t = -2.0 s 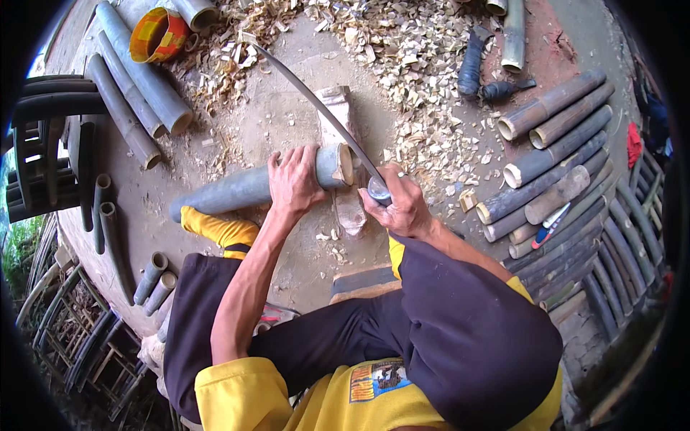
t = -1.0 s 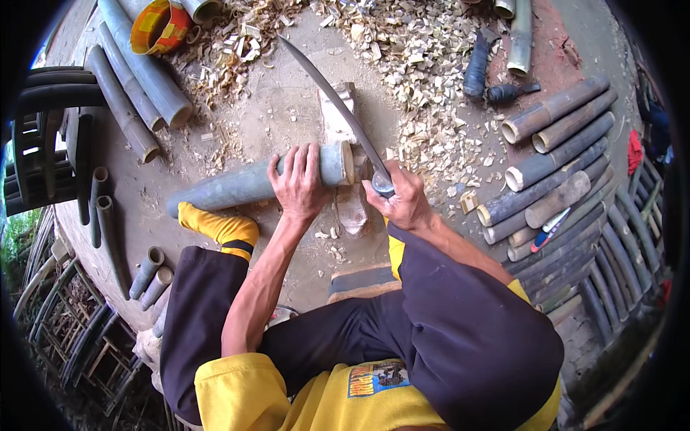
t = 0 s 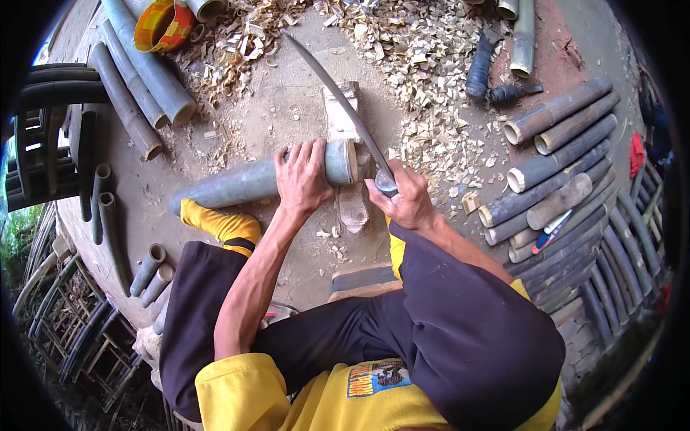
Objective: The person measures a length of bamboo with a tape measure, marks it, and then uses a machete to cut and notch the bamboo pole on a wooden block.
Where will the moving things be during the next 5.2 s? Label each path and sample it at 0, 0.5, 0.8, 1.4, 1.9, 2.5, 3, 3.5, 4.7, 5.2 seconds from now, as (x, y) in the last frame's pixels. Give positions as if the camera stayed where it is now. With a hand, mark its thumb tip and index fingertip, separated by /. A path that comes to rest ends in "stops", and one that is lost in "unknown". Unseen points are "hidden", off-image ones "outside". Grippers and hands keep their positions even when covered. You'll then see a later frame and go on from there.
machete: (345, 103) (337, 123) (336, 122) (336, 122) (341, 105) (335, 122) (338, 108) (337, 109) (341, 103) (349, 106)
left hand: (330, 182)/(324, 142) (329, 176)/(324, 138) (326, 177)/(325, 140) (329, 178)/(326, 138) (328, 178)/(322, 141) (330, 181)/(326, 142) (327, 183)/(323, 144) (322, 182)/(322, 140) (321, 171)/(318, 140) (325, 179)/(322, 143)

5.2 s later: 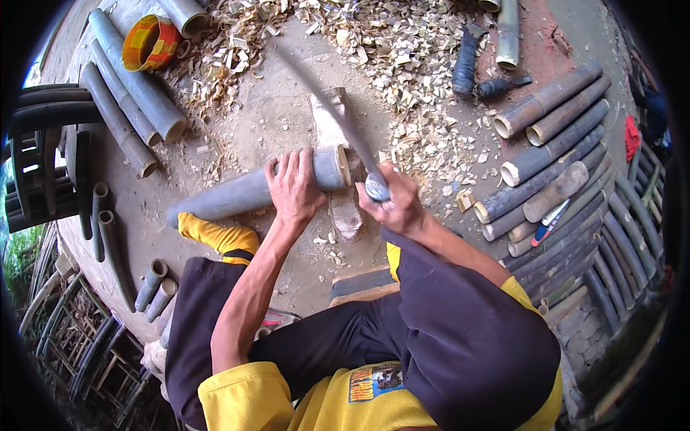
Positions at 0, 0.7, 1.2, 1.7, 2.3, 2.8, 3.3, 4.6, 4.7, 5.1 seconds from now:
machete: (334, 114) (333, 115) (339, 127) (337, 106) (331, 124) (336, 132) (338, 125) (394, 109) (401, 103) (408, 103)
thick blue-grey bamboo tube: (259, 189) (260, 187) (263, 186) (259, 189) (261, 190) (262, 189) (262, 187) (253, 188) (256, 184) (200, 185)
left hand: (317, 187)/(311, 152) (320, 182)/(312, 148) (323, 186)/(316, 145) (317, 190)/(310, 152) (314, 186)/(311, 152) (316, 181)/(313, 149) (320, 190)/(316, 147) (292, 189)/(278, 198) (278, 180)/(289, 172) (195, 175)/(204, 180)
right hand: (361, 189)/(368, 172) (361, 191)/(371, 170) (368, 197)/(374, 179) (361, 189)/(372, 169) (363, 193)/(370, 174) (363, 187)/(367, 169) (366, 189)/(372, 172) (396, 177)/(401, 163) (402, 170)/(410, 163) (406, 170)/(415, 161)

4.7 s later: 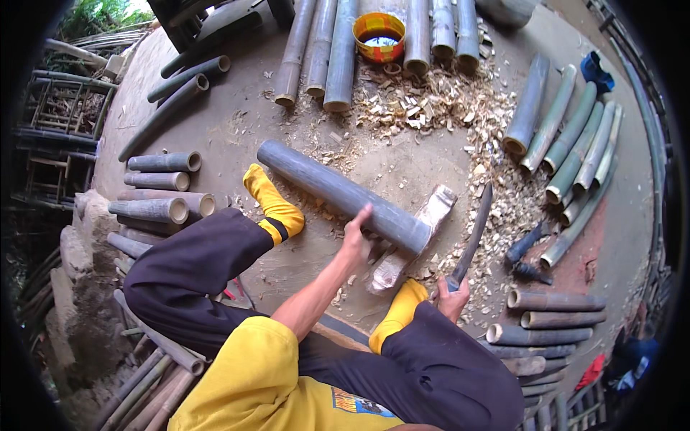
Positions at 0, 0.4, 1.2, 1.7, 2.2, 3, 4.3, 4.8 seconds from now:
machete: (477, 237) (480, 241) (502, 262) (514, 260) (526, 266) (443, 224) (444, 197) (426, 208)
thick blue-grey bamboo tube: (345, 196) (298, 152) (275, 113) stops
thick grey bamboo tube: (527, 105) (527, 105) (538, 108) (522, 138) (393, 205) (399, 207) (408, 203) (407, 204)
left hand: (371, 210)/(371, 212) (312, 143)/(307, 153) (532, 156)/(508, 141) (491, 174)/(478, 162) (286, 179)/(309, 159) (385, 243)/(405, 209) stops
right hand: (441, 277)/(449, 277) (444, 279)/(452, 279) (455, 284)/(462, 284) (464, 283)/(471, 282) (475, 284)/(481, 285) (428, 280)/(442, 274) (425, 260)/(439, 252) (421, 262)/(430, 255)

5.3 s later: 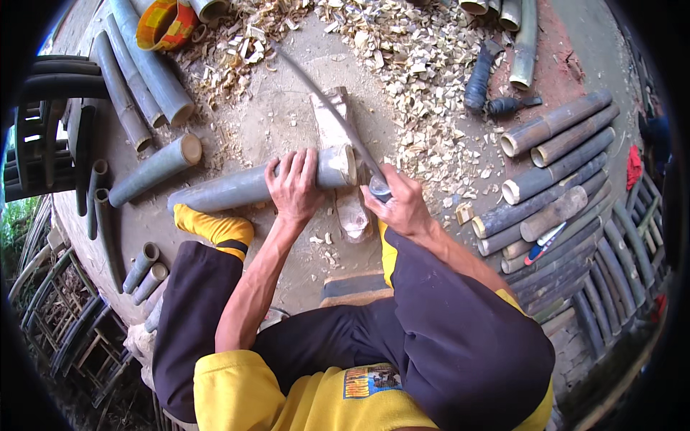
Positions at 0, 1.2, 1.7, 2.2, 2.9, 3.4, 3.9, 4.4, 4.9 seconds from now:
machete: (336, 114) (337, 128) (348, 99) (344, 126) (344, 128) (345, 112) (343, 126) (343, 126) (330, 104)
left hand: (318, 184)/(313, 150) (323, 185)/(318, 147) (318, 183)/(316, 147) (322, 171)/(315, 145) (325, 188)/(317, 147) (321, 180)/(311, 148) (320, 169)/(311, 148) (323, 187)/(315, 146) (320, 187)/(310, 150)

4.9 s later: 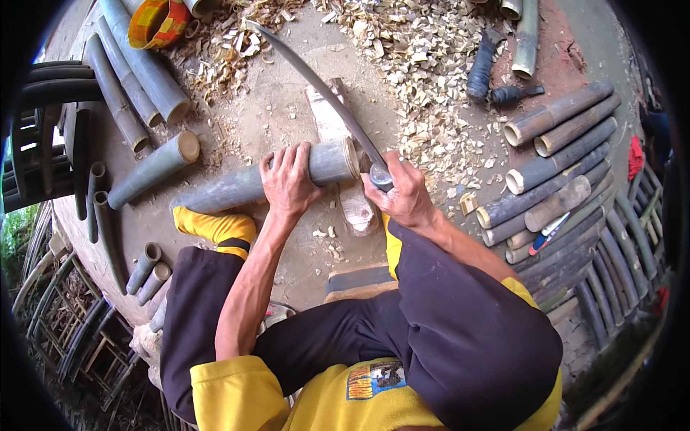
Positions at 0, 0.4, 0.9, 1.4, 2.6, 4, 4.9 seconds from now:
machete: (329, 97) (338, 114) (333, 115) (340, 97) (342, 121) (339, 113) (349, 91)

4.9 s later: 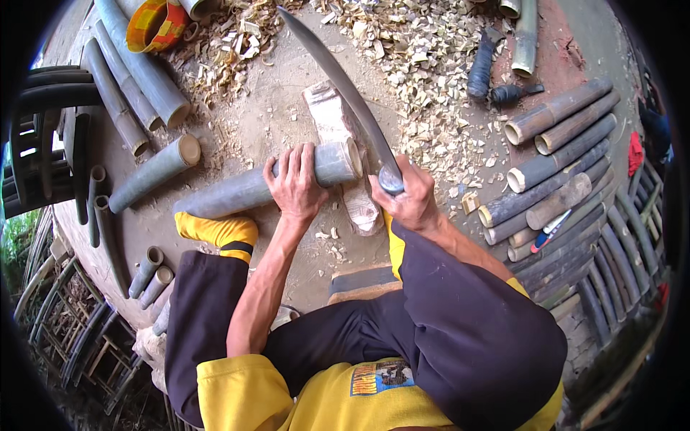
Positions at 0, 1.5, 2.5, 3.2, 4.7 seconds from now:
machete: (351, 95) (355, 84) (348, 138) (327, 101) (327, 108)
thick grey bamboo tube: (267, 184) (266, 182) (100, 303) (143, 266) (189, 243)
wooden chopping block: (344, 157) (344, 157) (356, 144) (324, 142) (324, 142)
left hand: (321, 181)/(310, 145) (266, 185)/(242, 184) (104, 320)/(82, 284) (144, 268)/(133, 242) (296, 175)/(224, 171)
right hand: (375, 180)/(382, 161) (382, 162)/(393, 145) (363, 206)/(378, 177) (381, 151)/(380, 132) (350, 171)/(365, 145)

